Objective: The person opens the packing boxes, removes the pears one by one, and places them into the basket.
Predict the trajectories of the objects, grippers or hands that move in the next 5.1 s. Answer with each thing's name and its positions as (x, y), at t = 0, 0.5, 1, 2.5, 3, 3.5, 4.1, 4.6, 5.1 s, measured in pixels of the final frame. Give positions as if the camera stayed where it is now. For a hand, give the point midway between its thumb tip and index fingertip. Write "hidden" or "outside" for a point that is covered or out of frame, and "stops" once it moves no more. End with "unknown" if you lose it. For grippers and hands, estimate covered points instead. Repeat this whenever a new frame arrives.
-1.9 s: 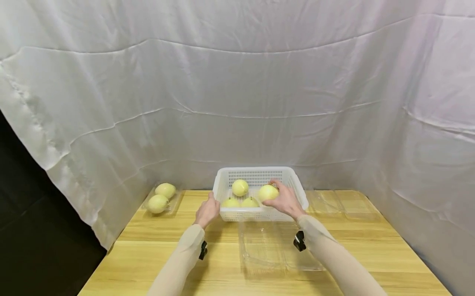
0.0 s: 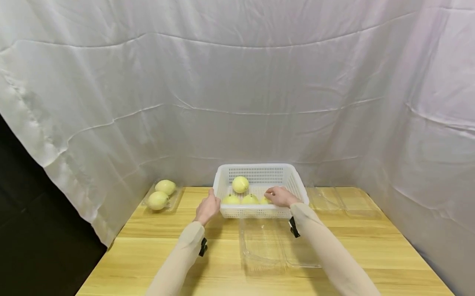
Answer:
clear plastic clamshell box: (280, 245) (280, 245) (280, 245) (279, 244) (283, 244) (298, 244) (326, 245) (345, 242) (357, 241)
left hand: (216, 192) (216, 192) (217, 197) (216, 202) stops
right hand: (266, 195) (266, 195) (272, 194) (275, 237) (279, 234) (297, 235) (324, 232) (345, 234) (353, 232)

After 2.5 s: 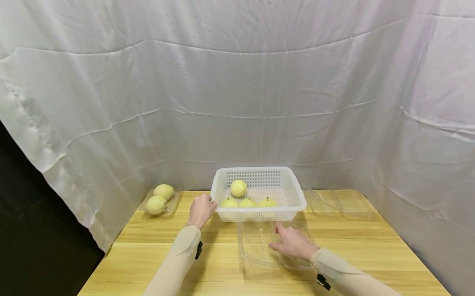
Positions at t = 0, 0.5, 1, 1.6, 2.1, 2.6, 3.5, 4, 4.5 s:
clear plastic clamshell box: (277, 246) (280, 246) (296, 247) (324, 246) (342, 243) (354, 242) (354, 238) stops
right hand: (273, 240) (277, 237) (294, 237) (322, 234) (342, 235) (351, 234) (352, 232) (343, 214) (310, 202)

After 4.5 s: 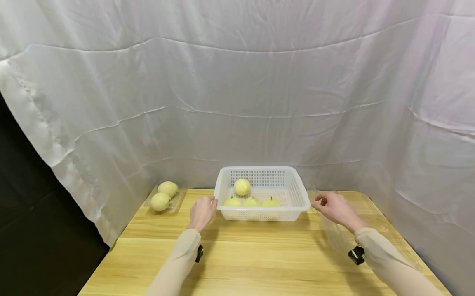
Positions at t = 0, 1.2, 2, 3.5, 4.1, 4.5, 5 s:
clear plastic clamshell box: (165, 197) (165, 197) (167, 196) (175, 205) (182, 222) (194, 232) (210, 240)
yellow pear: (160, 201) (160, 201) (160, 199) (169, 208) (176, 230) (185, 240) (204, 248)
yellow pear: (168, 189) (168, 189) (169, 189) (177, 197) (186, 213) (198, 221) (214, 229)
left hand: (218, 198) (178, 203) (171, 205) (174, 199) (178, 219) (187, 230) (204, 236)
right hand: (314, 203) (296, 210) (296, 209) (296, 208) (293, 211) (286, 212) (278, 214)

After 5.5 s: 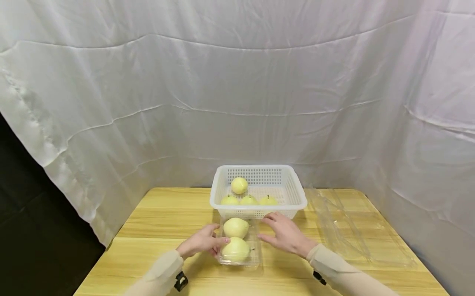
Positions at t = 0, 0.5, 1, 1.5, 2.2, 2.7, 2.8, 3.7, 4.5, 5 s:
clear plastic clamshell box: (239, 241) (253, 241) stops
yellow pear: (235, 250) (250, 252) stops
yellow pear: (236, 229) (252, 229) stops
left hand: (226, 233) (239, 235) (242, 251) (244, 256) (243, 253) (240, 244) (239, 239) (240, 221) stops
right hand: (260, 229) (247, 250) (245, 252) (246, 250) (246, 250) (248, 249) (248, 249) (248, 251) stops

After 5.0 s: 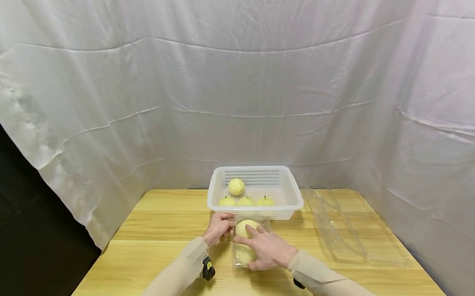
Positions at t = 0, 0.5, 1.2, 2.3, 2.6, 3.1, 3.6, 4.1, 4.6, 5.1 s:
clear plastic clamshell box: (251, 243) (252, 243) (251, 243) (251, 244) (256, 245) (262, 246) stops
left hand: (238, 220) (238, 219) (235, 227) (231, 231) (231, 231) (232, 230) (231, 227) (232, 226) (239, 226) (253, 242)
right hand: (242, 253) (243, 252) (243, 250) (261, 228) (275, 220) (302, 235) (297, 227) (284, 215) (285, 210) (284, 207)

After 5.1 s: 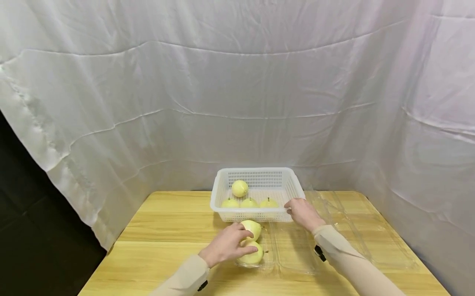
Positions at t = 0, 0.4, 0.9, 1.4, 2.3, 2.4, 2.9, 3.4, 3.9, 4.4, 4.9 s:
yellow pear: (251, 252) (252, 253) (256, 251) (255, 251) (251, 236) (251, 235) (239, 219) (226, 189) (226, 183) (229, 181) (232, 182)
left hand: (256, 244) (257, 250) (261, 254) (261, 254) (259, 238) (258, 237) (247, 217) (229, 181) (233, 181) (239, 184) (240, 186)

